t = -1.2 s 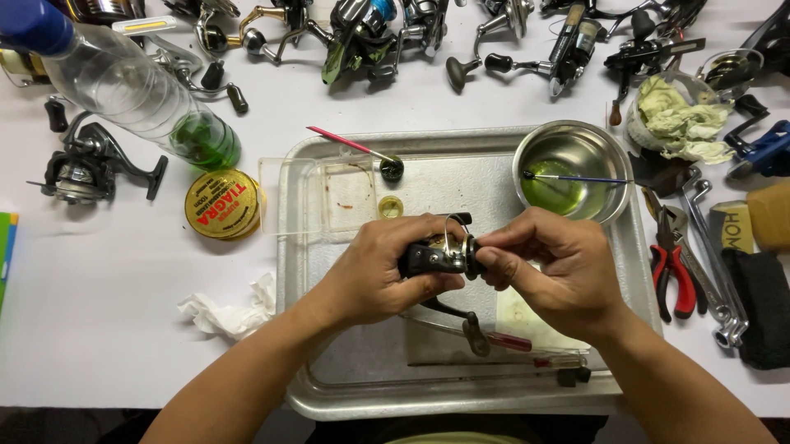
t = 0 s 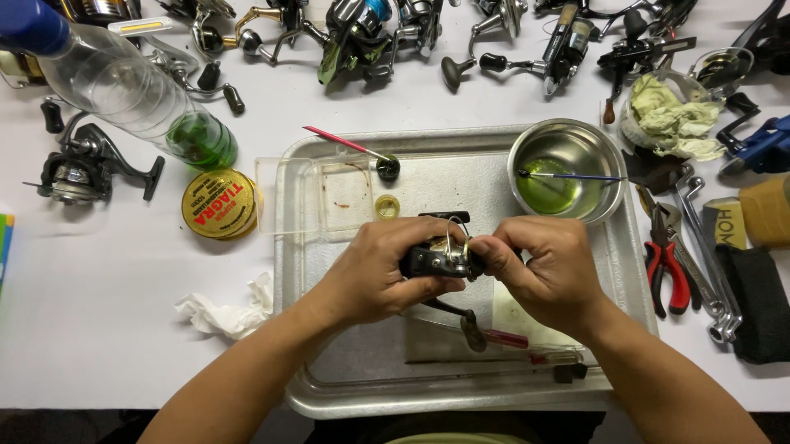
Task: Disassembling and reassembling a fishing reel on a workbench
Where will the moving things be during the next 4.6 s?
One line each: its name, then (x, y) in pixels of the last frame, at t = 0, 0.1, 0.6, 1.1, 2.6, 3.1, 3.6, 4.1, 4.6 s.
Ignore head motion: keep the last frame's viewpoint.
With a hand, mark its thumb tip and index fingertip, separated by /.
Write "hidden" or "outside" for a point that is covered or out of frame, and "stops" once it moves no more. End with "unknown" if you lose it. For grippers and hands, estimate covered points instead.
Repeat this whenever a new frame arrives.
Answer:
left hand: (463, 285)/(465, 235) (459, 280)/(464, 233) (457, 279)/(461, 232) (455, 284)/(460, 233) (465, 297)/(470, 245) (467, 301)/(470, 245) (471, 298)/(469, 237) (467, 293)/(460, 235) (463, 293)/(456, 236)
right hand: (474, 237)/(490, 269) (482, 232)/(486, 248) (493, 235)/(480, 243) (501, 233)/(497, 253) (478, 267)/(488, 259) (476, 272)/(487, 258) (477, 262)/(485, 258) (479, 270)/(487, 254) (481, 258)/(481, 252)

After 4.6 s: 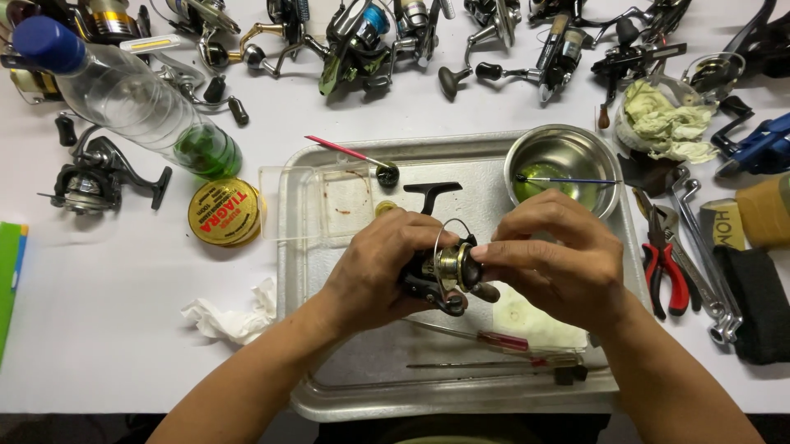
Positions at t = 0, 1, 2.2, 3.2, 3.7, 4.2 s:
black and gold spinning reel: (439, 268) (429, 255) (452, 251) (442, 201) (441, 218) (463, 208)
left hand: (461, 295)/(453, 240) (429, 244)/(436, 240) (418, 249)/(415, 200) (424, 231)/(417, 216) (377, 212)/(354, 178) (394, 203)/(382, 211)
right hand: (476, 260)/(477, 254) (478, 261)/(483, 260) (510, 260)/(484, 232) (529, 224)/(492, 209) (507, 246)/(489, 268) (531, 216)/(509, 254)

